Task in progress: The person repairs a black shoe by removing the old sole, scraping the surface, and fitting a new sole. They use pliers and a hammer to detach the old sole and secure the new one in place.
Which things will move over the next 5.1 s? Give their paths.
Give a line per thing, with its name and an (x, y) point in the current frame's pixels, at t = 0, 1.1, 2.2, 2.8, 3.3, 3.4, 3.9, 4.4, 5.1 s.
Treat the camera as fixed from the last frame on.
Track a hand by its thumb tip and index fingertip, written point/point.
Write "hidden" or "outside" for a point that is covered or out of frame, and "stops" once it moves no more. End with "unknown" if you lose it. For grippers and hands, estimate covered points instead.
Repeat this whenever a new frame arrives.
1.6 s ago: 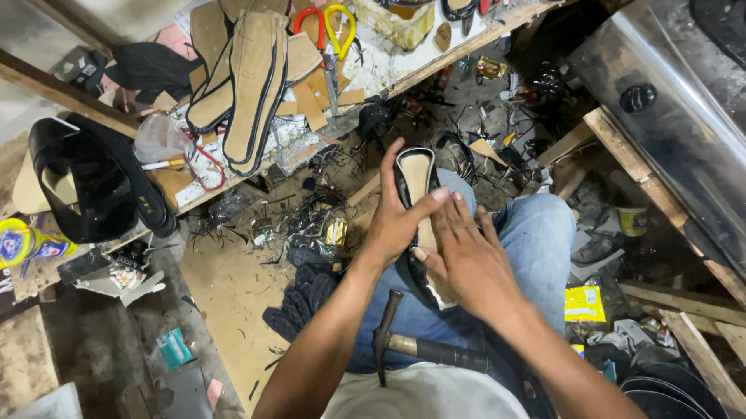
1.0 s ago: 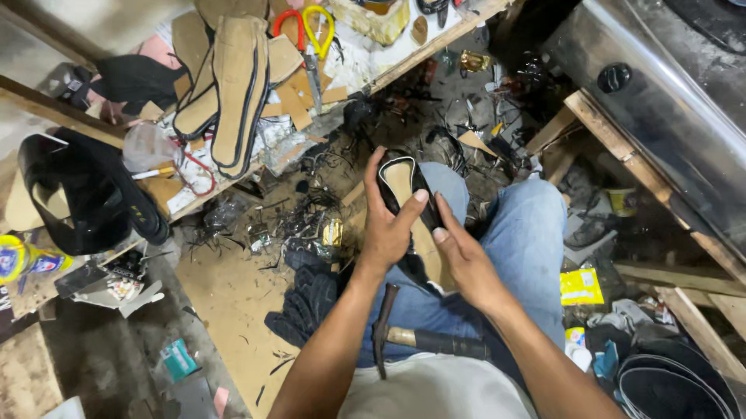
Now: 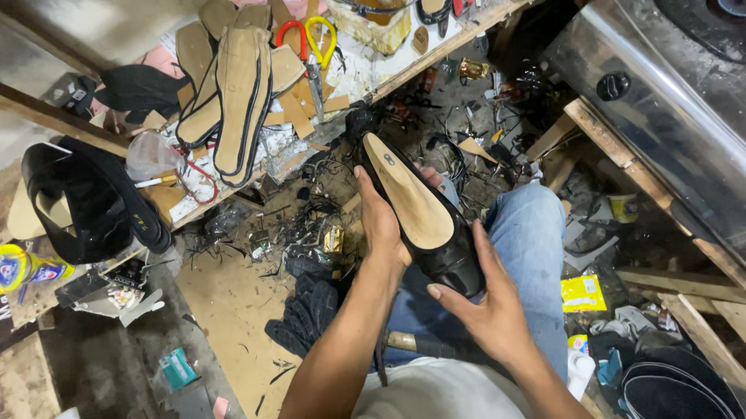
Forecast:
black shoe on a wooden last: (422, 215) (706, 105) (652, 56) (479, 215) (499, 217) (503, 221) (500, 219) stops
left hand: (355, 170)/(414, 166) (449, 210)/(448, 190) (474, 201)/(456, 162) (451, 208)/(450, 163) (458, 162)/(471, 157) (458, 162)/(471, 161) (455, 180)/(467, 160) (461, 176)/(465, 160) (464, 177)/(464, 149)
right hand: (435, 291)/(481, 222) outside/(675, 107) (660, 127)/(697, 56) (440, 241)/(455, 178) (461, 225)/(470, 172) (461, 227)/(460, 190) (455, 221)/(458, 185) (454, 218)/(461, 183) (453, 218)/(455, 180)

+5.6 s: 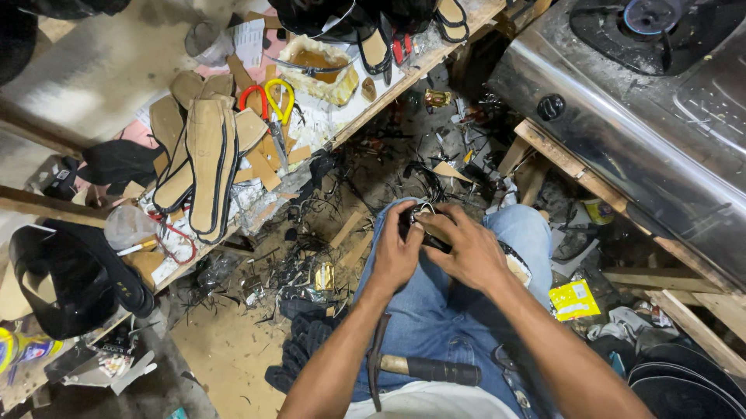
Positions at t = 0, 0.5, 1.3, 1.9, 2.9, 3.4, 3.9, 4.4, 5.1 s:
black shoe on a wooden last: (464, 242) (466, 243) (412, 334) (405, 336) (409, 335) (413, 334) (413, 336) (414, 285) (468, 241)
hammer with black grip: (415, 368) (415, 368) (415, 368) (415, 368) (415, 368) (415, 368) (415, 368) (415, 368) (535, 285)
left hand: (422, 214)/(415, 189) (439, 224)/(432, 190) (387, 216)/(408, 239) (390, 217)/(416, 236) (393, 216)/(411, 238) (390, 220)/(407, 237) (402, 221)/(420, 238) (397, 234)/(395, 209) (449, 249)/(433, 206)
right hand: (422, 249)/(419, 212) (421, 248)/(421, 205) (417, 247)/(408, 248) (410, 270)/(400, 258) (418, 276)/(403, 250) (421, 281)/(414, 253) (409, 271)/(415, 258) (512, 301)/(506, 296) (520, 274)/(501, 267)

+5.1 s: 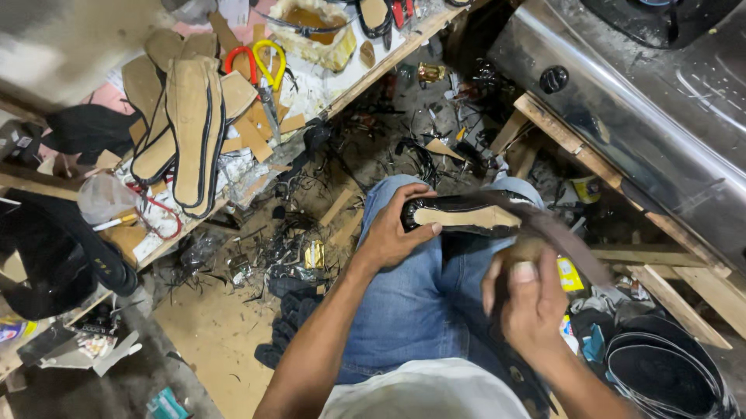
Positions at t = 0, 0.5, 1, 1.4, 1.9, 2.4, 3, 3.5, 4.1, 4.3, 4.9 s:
black shoe on a wooden last: (464, 216) (466, 211) (469, 209) (455, 204) (469, 207) (465, 212) (475, 221) (478, 227) (481, 214) (482, 212) (432, 190)
hammer with black grip: (534, 258) (487, 212) (458, 213) (452, 190) (486, 216) (480, 205) (554, 230) (543, 237) (514, 255) (502, 255) (447, 336)
metal pincers: (519, 378) (519, 378) (519, 378) (519, 378) (519, 378) (519, 378) (519, 378) (519, 378) (519, 378) (510, 367) (491, 344)
left hand: (444, 224)/(429, 181) (447, 225)/(429, 177) (447, 223)/(429, 179) (448, 219)/(428, 174) (451, 220)/(436, 178) (444, 231)/(430, 183) (444, 229)/(440, 194) (495, 257)/(478, 199) (477, 243)/(477, 195) (475, 244)/(471, 198) (369, 189)/(446, 173)
right hand: (519, 247)/(499, 242) (478, 241)/(477, 213) (458, 213)/(465, 212) (455, 207)/(463, 217) (473, 212)/(472, 216) (480, 226)/(491, 245) (551, 236)/(526, 245) (567, 232)/(551, 246) (522, 267)/(517, 269) (504, 264)/(509, 243) (489, 353)/(510, 341)

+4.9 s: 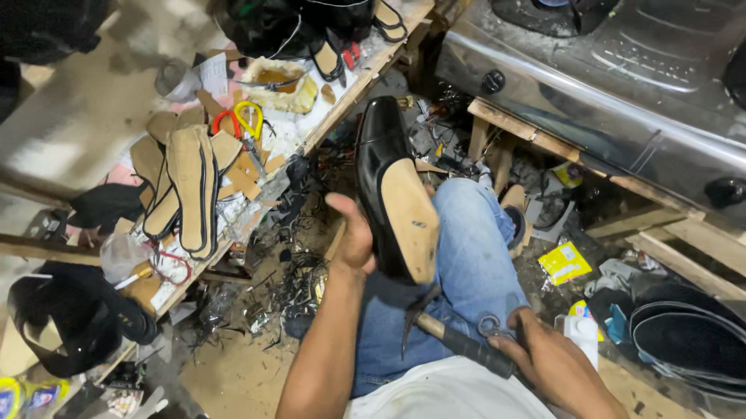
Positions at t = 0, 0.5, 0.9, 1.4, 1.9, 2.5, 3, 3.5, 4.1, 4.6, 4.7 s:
black shoe on a wooden last: (396, 192) (345, 220) (344, 231) (367, 229) (334, 228) (310, 232) (318, 258) (394, 274) (391, 287) (428, 272) (427, 272)
metal pincers: (495, 332) (467, 288) (411, 269) (434, 255) (407, 238) (391, 214) (269, 113) (272, 125) stops
brown cardboard strip: hidden hidden hidden hidden hidden hidden hidden hidden (203, 153) (251, 132) (290, 185)
brown cardboard strip: hidden hidden hidden hidden hidden hidden hidden hidden (213, 160) (259, 139) (294, 195)
left hand: (339, 200)/(407, 177) (362, 203)/(326, 179) (315, 216)/(331, 188) (352, 202)/(395, 206) (311, 194)/(353, 192) (291, 211)/(311, 193) (355, 261)/(332, 245) (407, 310)/(393, 250) (395, 318)/(385, 287) (391, 269)/(392, 250) (344, 244)/(344, 220)
right hand: (496, 342)/(516, 327) (453, 298)/(458, 284) (403, 275)/(389, 276) (421, 262)/(439, 283) (394, 250)/(411, 259) (382, 215)/(367, 198) (267, 134)/(245, 101) (242, 200)/(219, 190) (197, 119)/(197, 117) (308, 101)/(303, 100) (353, 145)/(344, 139)

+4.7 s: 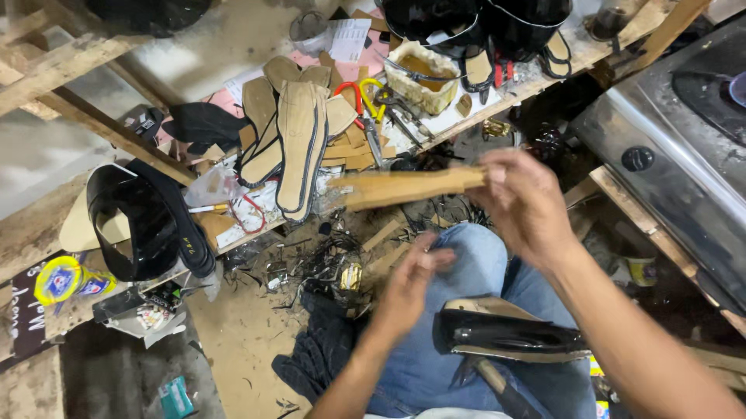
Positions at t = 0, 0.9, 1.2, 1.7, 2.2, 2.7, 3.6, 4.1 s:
black shoe on a wooden last: (511, 331) (511, 331) (511, 331) (522, 328) (536, 276) (553, 276) (560, 274) (552, 234)
brown cardboard strip: (410, 186) (527, 243) (634, 317) (589, 350) (551, 273) (534, 278) (540, 271) hidden
brown cardboard strip: (399, 192) (419, 236) (315, 103) (327, 97) stops
left hand: (430, 262)/(436, 236) (391, 214)/(412, 201) (315, 114)/(286, 112) (490, 346)/(494, 285) (511, 281)/(512, 234) (515, 254)/(508, 232) (526, 243)/(514, 220) (489, 217)/(519, 227)
right hand: (498, 175)/(487, 164) (570, 250)/(554, 216) (662, 268)/(641, 252) (604, 298)/(566, 294) (558, 276)/(552, 260) (513, 271)/(519, 257) (577, 211)/(575, 212) (566, 284)/(605, 244)

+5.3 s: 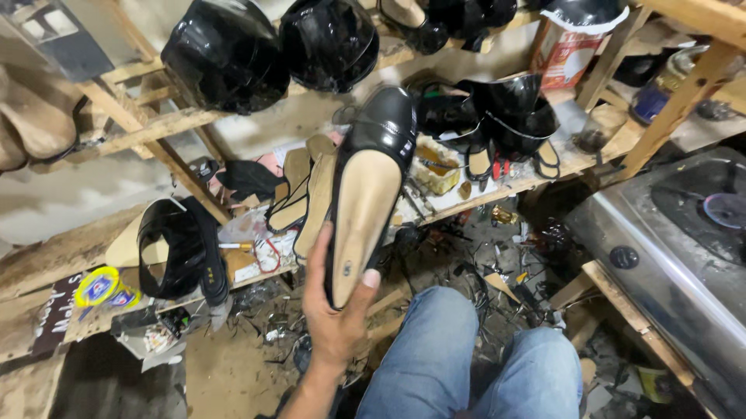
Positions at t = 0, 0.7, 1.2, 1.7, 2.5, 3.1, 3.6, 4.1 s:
black shoe on a wooden last: (371, 192) (511, 304) hidden hidden hidden hidden hidden hidden
bare wooden shoe last: hidden hidden hidden hidden hidden (582, 380) (582, 380) (590, 406)
left hand: (371, 276)/(327, 230) (471, 373)/(440, 304) (502, 401)/(517, 381) (497, 396)/(505, 377) (463, 343)/(473, 323) (393, 319)/(397, 312) (403, 325)/(402, 320) (410, 327)/(408, 319)
right hand: (451, 362)/(443, 353) (507, 329)/(504, 311) unknown

